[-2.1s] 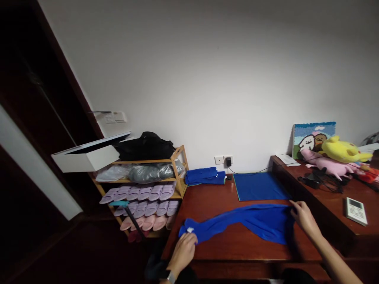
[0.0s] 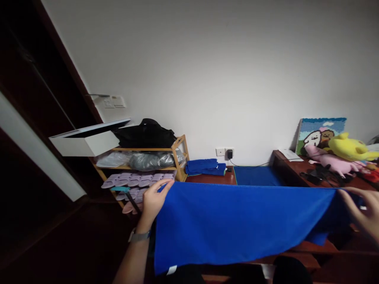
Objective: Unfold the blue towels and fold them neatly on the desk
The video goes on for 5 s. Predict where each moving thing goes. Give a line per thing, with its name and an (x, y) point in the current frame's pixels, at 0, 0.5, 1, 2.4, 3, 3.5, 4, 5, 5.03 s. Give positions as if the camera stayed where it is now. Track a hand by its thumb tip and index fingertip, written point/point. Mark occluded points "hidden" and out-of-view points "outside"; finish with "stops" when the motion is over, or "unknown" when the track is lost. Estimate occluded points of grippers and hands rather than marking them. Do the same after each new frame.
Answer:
blue towel with white tag: (246, 222) (234, 221) (238, 222) (234, 215) stops
left hand: (172, 182)/(171, 182) (194, 192)/(196, 192) (190, 223)/(191, 219) (197, 205)/(198, 199) (197, 199)/(197, 193) stops
right hand: (334, 196)/(335, 190) (274, 200)/(273, 196) (281, 229)/(281, 218) (271, 209)/(271, 202) (269, 204)/(271, 197) (270, 204)/(273, 197) (259, 200)/(261, 195) (277, 204)/(280, 198) (277, 204)/(280, 198)

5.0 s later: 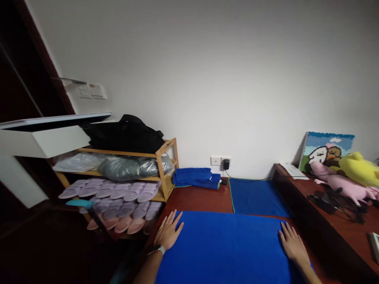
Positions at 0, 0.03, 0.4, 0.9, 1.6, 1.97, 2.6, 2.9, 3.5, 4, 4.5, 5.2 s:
right hand: (280, 232)/(283, 223) (280, 232)/(283, 223) (280, 231)/(284, 224) (213, 226)/(213, 213) (280, 233)/(282, 223) (278, 229)/(280, 222) (217, 230)/(218, 217) (265, 230)/(265, 220) (282, 229)/(283, 221) (217, 226)/(217, 214) (274, 227)/(276, 218) (273, 225)/(273, 217)

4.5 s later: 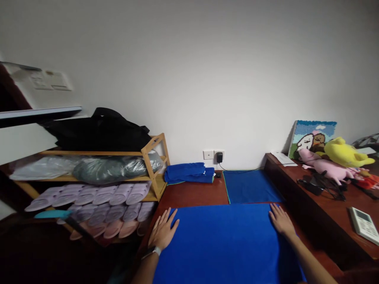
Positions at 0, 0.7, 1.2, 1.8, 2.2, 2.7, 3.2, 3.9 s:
left hand: (177, 221)/(175, 210) (177, 218)/(175, 209) (176, 249)/(177, 232) stops
right hand: (268, 214)/(270, 206) (267, 213)/(267, 205) (202, 241)/(205, 224) (288, 237)/(284, 223) (221, 259)/(220, 237) (274, 257)/(273, 237) (294, 261)/(288, 245) (193, 237)/(196, 221)

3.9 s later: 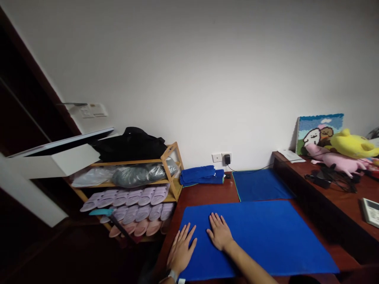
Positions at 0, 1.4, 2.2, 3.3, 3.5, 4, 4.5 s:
left hand: (196, 239)/(196, 225) (196, 213)/(195, 205) stops
right hand: (208, 228)/(211, 215) (285, 216)/(286, 206) (285, 210)/(289, 203) (264, 212)/(266, 203) (282, 209)/(286, 202) (274, 201)/(279, 197) (241, 212)/(242, 204)

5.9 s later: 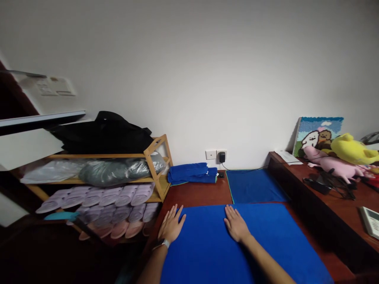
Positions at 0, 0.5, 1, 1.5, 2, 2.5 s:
left hand: (185, 215)/(182, 205) (185, 215)/(182, 205) (182, 212)/(180, 203) (184, 248)/(187, 231) (185, 248)/(188, 230) unknown
right hand: (224, 218)/(225, 208) (283, 215)/(285, 208) (281, 216)/(282, 208) (200, 246)/(201, 227) (267, 244)/(269, 229) (303, 245)/(305, 232)

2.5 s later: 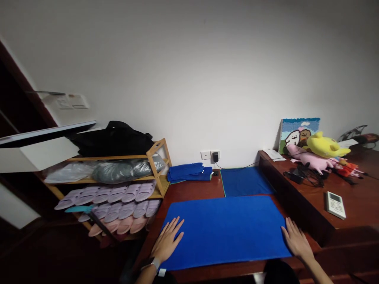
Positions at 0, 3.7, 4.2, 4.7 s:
blue towel with white tag: (224, 230) (193, 231) (191, 229) (177, 228)
right hand: (283, 229)/(287, 219) (170, 209)/(169, 210) (165, 213)/(166, 215) (175, 188)/(176, 188)

